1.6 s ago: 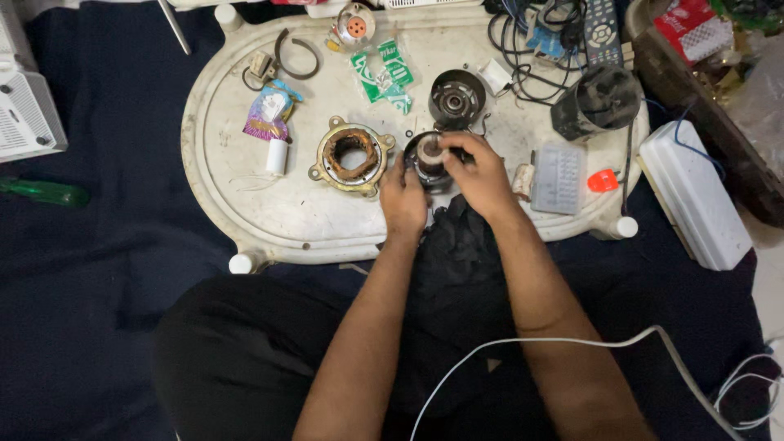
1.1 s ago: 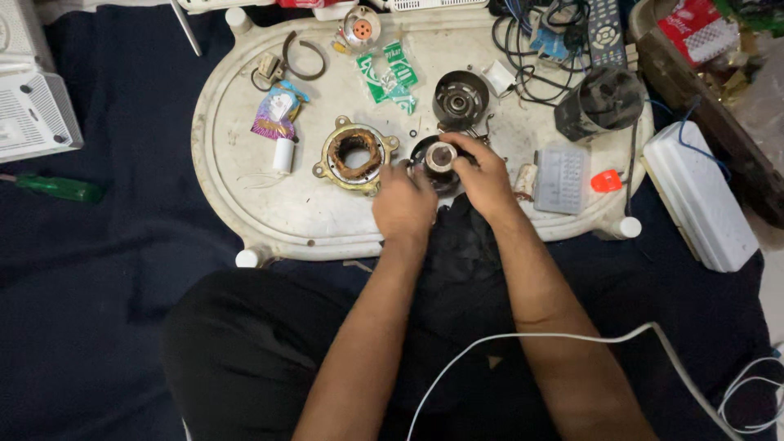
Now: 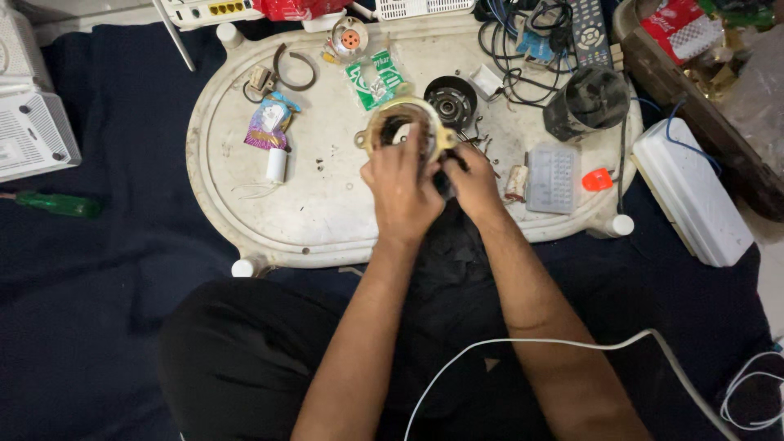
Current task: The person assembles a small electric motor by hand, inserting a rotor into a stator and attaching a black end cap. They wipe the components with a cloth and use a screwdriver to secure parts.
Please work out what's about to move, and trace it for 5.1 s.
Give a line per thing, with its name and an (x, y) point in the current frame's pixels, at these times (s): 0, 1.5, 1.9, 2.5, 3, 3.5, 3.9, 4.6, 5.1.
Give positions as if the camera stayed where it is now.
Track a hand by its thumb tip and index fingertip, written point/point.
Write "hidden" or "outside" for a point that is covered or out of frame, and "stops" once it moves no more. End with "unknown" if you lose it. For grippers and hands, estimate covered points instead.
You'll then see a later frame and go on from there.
motor stator with copper windings and brass frame: (403, 132) (431, 152) (432, 158) (430, 159) (432, 159) (433, 160) (432, 159) (434, 159) (446, 153)
left hand: (430, 169)/(414, 126) (414, 148)/(406, 142) (417, 143)/(404, 148) (411, 147)/(403, 142) (416, 147)/(405, 148) (416, 147)/(401, 144) (416, 146)/(402, 148) (413, 145)/(413, 140) (399, 150)/(431, 152)
right hand: (447, 162)/(442, 147) (461, 139)/(451, 136) (458, 140)/(450, 137) (457, 141)/(456, 144) (452, 136)/(456, 144) (451, 137)/(448, 142) (448, 139)/(436, 141) (452, 134)/(454, 143) (482, 125)/(463, 139)

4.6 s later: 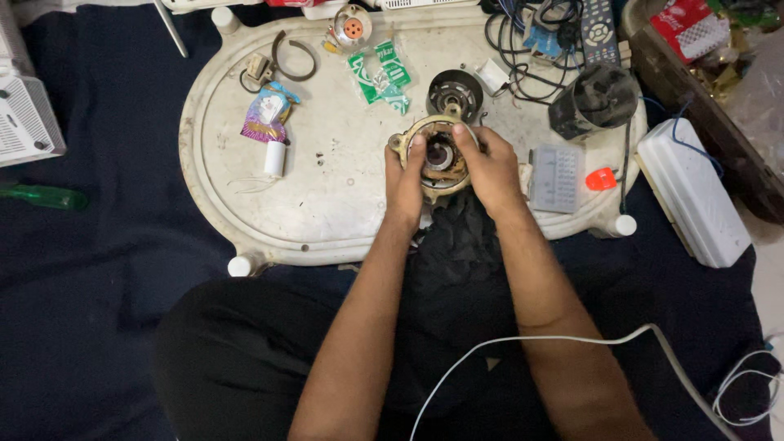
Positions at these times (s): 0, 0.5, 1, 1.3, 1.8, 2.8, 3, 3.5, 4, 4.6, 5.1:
motor stator with copper windings and brass frame: (439, 154) (450, 148) (473, 137) (486, 107) (447, 128) (447, 153) stops
left hand: (417, 139)/(416, 134) (402, 144)/(433, 146) (421, 147)/(435, 137) (407, 142)/(431, 130) (401, 144)/(418, 127) (444, 145)/(436, 134) (448, 147)/(440, 137) (442, 148)/(423, 144) (432, 146)/(403, 140) (434, 140)/(419, 141) (430, 140)/(417, 147)
right hand: (459, 129)/(459, 137) (489, 121)/(468, 134) (520, 113)/(487, 110) (519, 108)/(522, 92) (438, 155)/(463, 124) (478, 134)/(462, 138) (483, 134)/(465, 133) (473, 139)/(463, 142) (467, 142)/(466, 139) (470, 131)/(468, 144) (464, 133)/(474, 139)

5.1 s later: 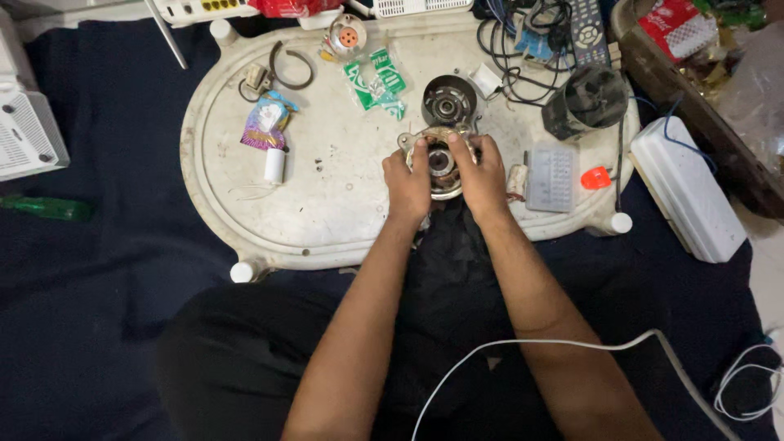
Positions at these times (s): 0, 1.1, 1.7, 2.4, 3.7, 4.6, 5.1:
motor stator with copper windings and brass frame: (440, 162) (459, 169) (455, 170) (454, 174) (441, 168) (426, 170) (417, 158)
metal rotor with shaft: (439, 160) (460, 169) (455, 169) (453, 173) (442, 169) (420, 168) hidden
left hand: (422, 143)/(409, 151) (451, 150)/(427, 157) (430, 143)/(428, 158) (420, 149)/(432, 159) (423, 135)/(408, 145) (385, 144)/(373, 138) (398, 130)/(387, 130)
right hand: (454, 136)/(465, 142) (468, 142)/(456, 143) (464, 141)/(460, 141) (454, 140)/(453, 152) (450, 138)/(447, 143) (457, 163)/(446, 158) (476, 139)/(471, 127)

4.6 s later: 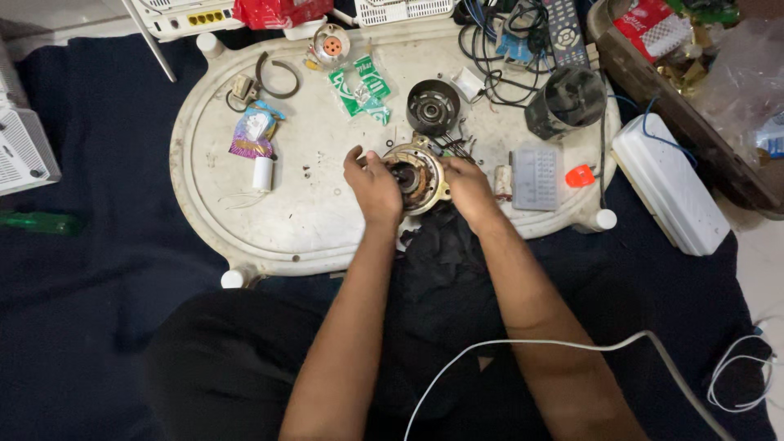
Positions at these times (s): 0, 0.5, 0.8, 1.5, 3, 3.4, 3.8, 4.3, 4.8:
motor stator with copper windings and brass frame: (413, 178) (402, 167) (401, 173) (403, 181) (382, 172) hidden hidden hidden (404, 172)
black motor end cap: hidden (433, 179) (426, 155) (427, 150) (411, 163) (411, 167) (412, 166) (414, 160) (446, 132)
left hand: (371, 155)/(360, 149) (382, 140)/(372, 141) (375, 151)/(415, 144) (382, 152)/(387, 155) (393, 168)/(374, 141) (383, 147)/(386, 135) (379, 146)/(387, 136) (388, 165)/(389, 137) (415, 172)/(413, 159)
right hand: (444, 170)/(433, 166) (459, 146)/(454, 134) (440, 145)/(444, 119) (402, 173)/(443, 117) (402, 195)/(415, 133) (401, 197)/(409, 133) (399, 200)/(416, 133) (402, 191)/(424, 125) (434, 154)/(464, 106)

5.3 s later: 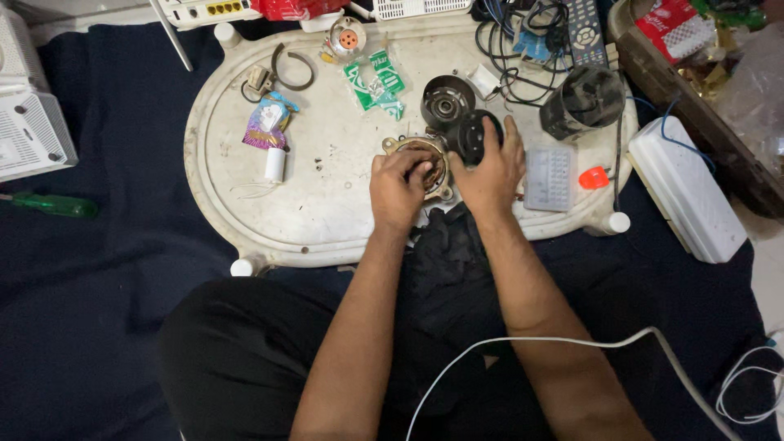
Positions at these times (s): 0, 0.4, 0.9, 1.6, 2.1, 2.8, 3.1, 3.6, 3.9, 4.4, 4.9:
black motor end cap: (475, 136) (490, 128) stops
left hand: (427, 164)/(428, 157) (398, 164)/(382, 152) (411, 166)/(394, 146) (409, 168)/(401, 152) (413, 170)/(401, 152) (409, 166)/(400, 152) (411, 164)/(401, 151) (413, 170)/(399, 155) stops
right hand: (454, 156)/(487, 119) (433, 174)/(430, 152) (422, 165)/(427, 155) (424, 162)/(427, 153) (423, 163)/(431, 157) (422, 160)/(432, 154) (423, 166)/(427, 153) (440, 160)/(454, 126) (436, 163)/(457, 141) (437, 162)/(441, 147) (439, 165)/(450, 148)

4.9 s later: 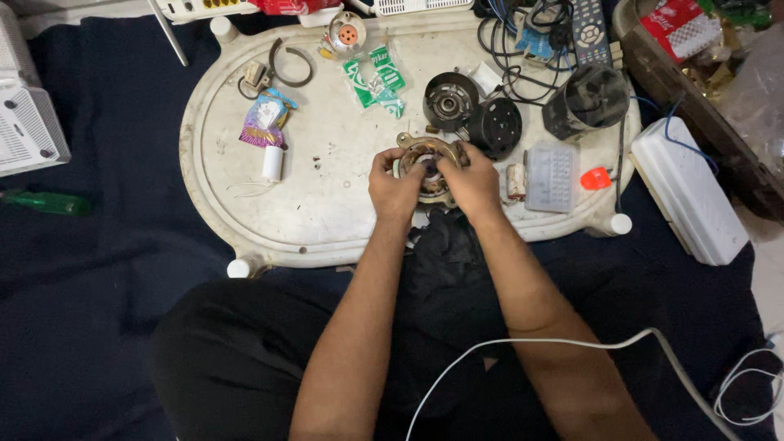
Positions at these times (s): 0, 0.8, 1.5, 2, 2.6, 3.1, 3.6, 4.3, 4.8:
motor stator with copper windings and brass frame: (430, 168) (430, 166) (429, 166) (426, 166) (413, 156) (411, 160) (407, 158) (400, 155) (399, 160)
metal rotor with shaft: (429, 165) (428, 171) (427, 170) (427, 169) (399, 151) (422, 161) (414, 158) (408, 155) (404, 157)
left hand: (420, 166)/(402, 153) (429, 177)/(429, 157) (434, 170)/(427, 157) (433, 169)/(429, 156) (384, 147)/(398, 142) (389, 160)/(414, 146) (380, 158)/(408, 134) (371, 158)/(399, 138) (371, 161)/(392, 137)
right hand: (442, 162)/(453, 145) (439, 170)/(451, 137) (462, 154)/(472, 145) (457, 166)/(457, 165) (457, 143)/(441, 132) (436, 158)/(437, 136) (433, 162)/(429, 145) (460, 151)/(460, 141) (439, 154)/(436, 123)

